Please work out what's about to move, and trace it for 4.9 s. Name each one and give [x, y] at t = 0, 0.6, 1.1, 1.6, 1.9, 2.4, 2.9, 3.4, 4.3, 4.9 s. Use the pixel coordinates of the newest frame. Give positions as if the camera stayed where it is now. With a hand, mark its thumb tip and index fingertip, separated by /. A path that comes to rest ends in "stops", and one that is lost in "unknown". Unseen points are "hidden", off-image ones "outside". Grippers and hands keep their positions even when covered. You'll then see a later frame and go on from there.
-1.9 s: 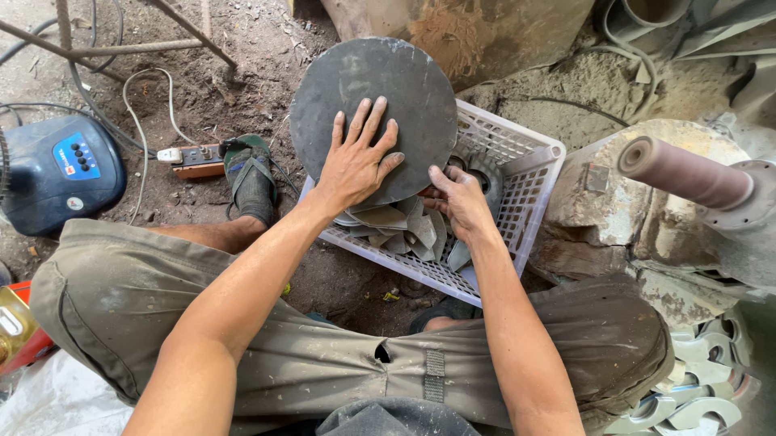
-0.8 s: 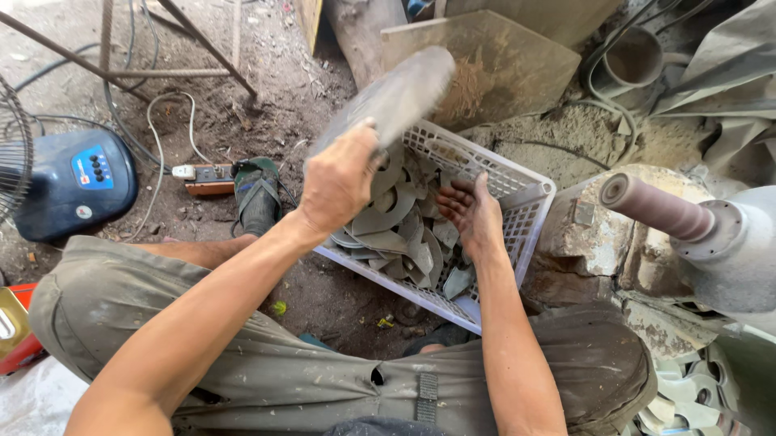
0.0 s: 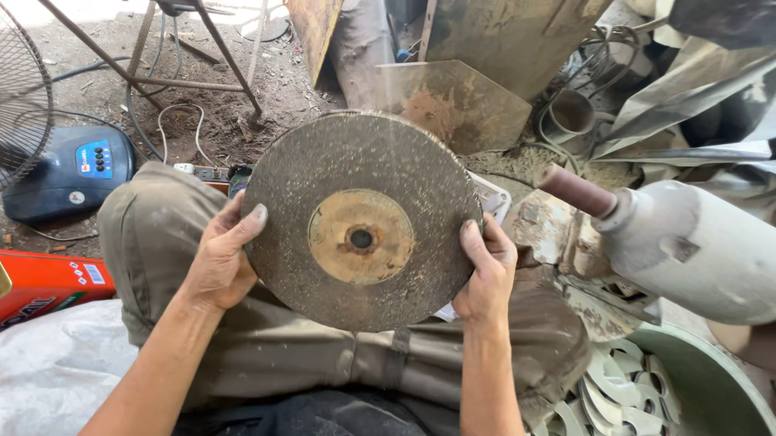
round grinding disc with dark rubber facing: [360, 226] [366, 368] [338, 285] [302, 297] [300, 299] [307, 297] [310, 300] [308, 316] [319, 271] [305, 262]
left hand: [257, 214]/[270, 191] [324, 294]/[342, 274] [248, 230]/[259, 225] [207, 261]/[213, 239] [225, 246]/[229, 226] [231, 240]/[235, 224] [234, 246]/[238, 230] [271, 255]/[285, 240] [250, 250]/[256, 222] [231, 269]/[240, 239]
right hand: [470, 224]/[463, 207] [478, 318]/[466, 297] [454, 246]/[440, 238] [407, 295]/[398, 277] [415, 275]/[405, 283] [451, 265]/[407, 271] [427, 299]/[420, 280] [395, 249]/[384, 250] [386, 254]/[388, 236] [379, 257]/[396, 231]

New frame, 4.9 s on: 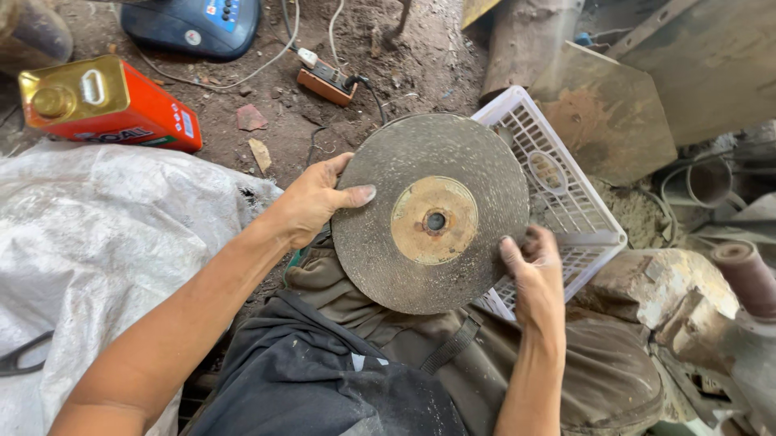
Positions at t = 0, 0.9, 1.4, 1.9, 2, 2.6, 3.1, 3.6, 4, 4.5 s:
round grinding disc with dark rubber facing: [432, 216] [406, 286] [404, 297] [419, 305] [419, 304] [422, 311] [460, 300] [427, 229] [384, 255] [381, 258]
left hand: [374, 195]/[379, 166] [414, 231]/[422, 215] [445, 235]/[444, 227] [438, 254]/[444, 238] [438, 252]/[442, 238] [461, 268]/[459, 256] [453, 178]/[434, 125] [370, 169]/[381, 159] [356, 196]/[367, 189] [363, 207]/[366, 194]
right hand: [505, 240]/[520, 221] [471, 243]/[472, 229] [466, 241]/[469, 238] [473, 261]/[475, 248] [476, 258]/[478, 250] [481, 290]/[490, 271] [578, 340]/[609, 329] [383, 322]/[382, 302] [435, 218]/[484, 161] [433, 226]/[471, 203]

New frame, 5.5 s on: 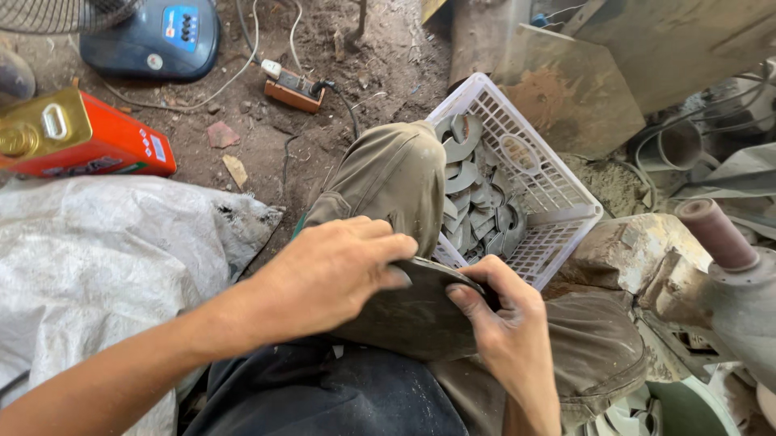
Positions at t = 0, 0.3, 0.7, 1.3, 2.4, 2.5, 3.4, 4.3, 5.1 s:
round grinding disc with dark rubber facing: [406, 309] [416, 315] [436, 319] [403, 318] [405, 306] [405, 308] [401, 305] [389, 296] [387, 283]
left hand: [404, 283]/[404, 261] [435, 277]/[431, 270] [442, 297]/[446, 270] [406, 278]/[405, 265] [423, 273]/[424, 251] [428, 270]/[422, 255] [408, 261]/[400, 258] [399, 256]/[392, 249] [390, 242]/[387, 233]
right hand: [451, 287]/[458, 281] [446, 281]/[457, 276] [472, 299]/[485, 288] [449, 297]/[461, 269] [447, 277]/[457, 264] [445, 274]/[459, 264] [419, 267]/[436, 264] [411, 266]/[423, 250] [430, 259]/[433, 238]

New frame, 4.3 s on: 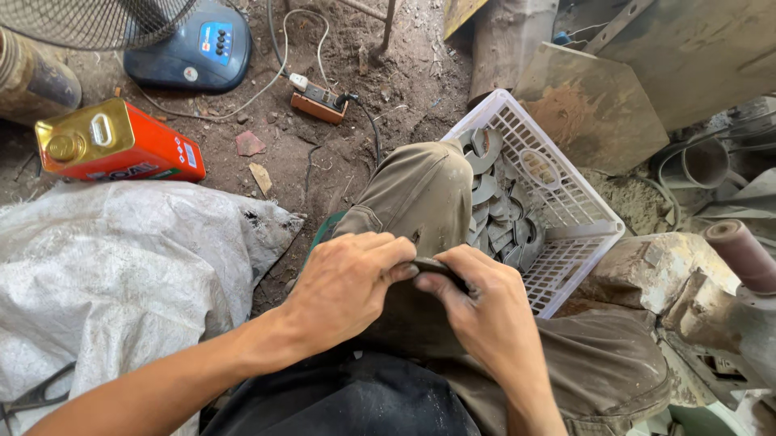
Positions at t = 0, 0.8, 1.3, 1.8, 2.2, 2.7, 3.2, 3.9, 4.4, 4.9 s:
round grinding disc with dark rubber facing: [400, 309] [399, 296] [411, 312] [408, 308] [404, 304] [387, 288] [391, 269] [379, 287] [364, 258] [377, 251]
left hand: [410, 269]/[404, 262] [402, 256]/[399, 247] [421, 280]/[418, 267] [405, 275]/[410, 238] [414, 258]/[409, 249] [422, 237]/[416, 219] [378, 201]/[375, 198] [395, 217]/[394, 198] [392, 196]/[393, 187] [353, 188]/[357, 179]
right hand: [422, 279]/[433, 263] [441, 272]/[444, 251] [439, 281]/[453, 275] [443, 288]/[458, 273] [429, 259]/[444, 253] [440, 248]/[445, 246] [443, 238]/[456, 203] [421, 227]/[432, 228] [432, 255]/[433, 235] [423, 222]/[459, 186]

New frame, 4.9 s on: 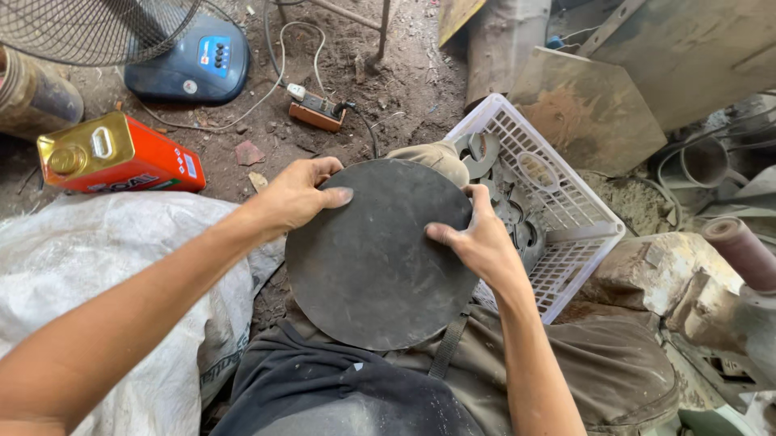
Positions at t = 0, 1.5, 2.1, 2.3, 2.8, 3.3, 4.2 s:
round grinding disc with dark rubber facing: [382, 254] [376, 267] [371, 245] [370, 248] [383, 250] [379, 265] [390, 270]
left hand: [359, 191]/[362, 183] [389, 226]/[385, 176] [374, 208]/[367, 153] [389, 208]/[389, 155] [395, 215]/[406, 151] [394, 220]/[390, 168] [403, 215]/[394, 178]
right hand: [429, 226]/[464, 189] [413, 230]/[442, 208] [419, 229]/[442, 200] [421, 225]/[443, 202] [411, 214]/[441, 177] [403, 211]/[443, 183] [431, 222]/[445, 215]

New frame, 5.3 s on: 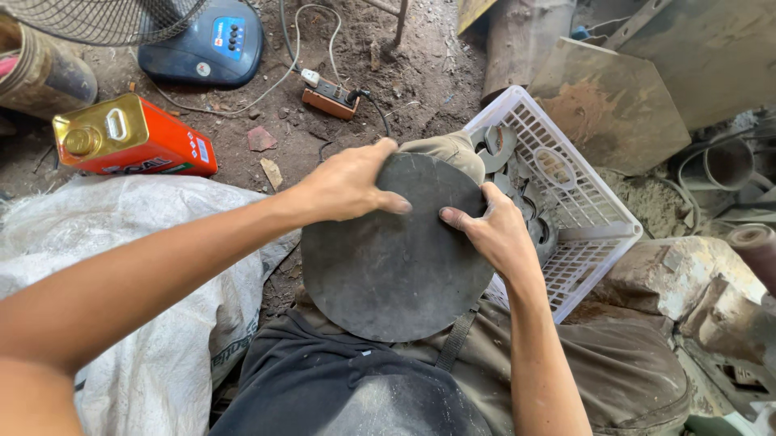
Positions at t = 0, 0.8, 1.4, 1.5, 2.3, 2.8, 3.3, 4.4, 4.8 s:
left hand: [401, 206]/[386, 153] [399, 193]/[387, 144] [374, 187]/[369, 171] [375, 195]/[367, 175] [381, 189]/[373, 173] [400, 179]/[388, 143] [383, 200]/[374, 165] [404, 174]/[399, 147] [373, 204]/[367, 174]
right hand: [443, 213]/[470, 196] [446, 221]/[452, 207] [454, 198]/[478, 185] [453, 207]/[476, 192] [459, 209]/[477, 193] [469, 199]/[476, 197] [461, 221]/[473, 203] [468, 213]/[473, 196] [458, 223]/[497, 187]

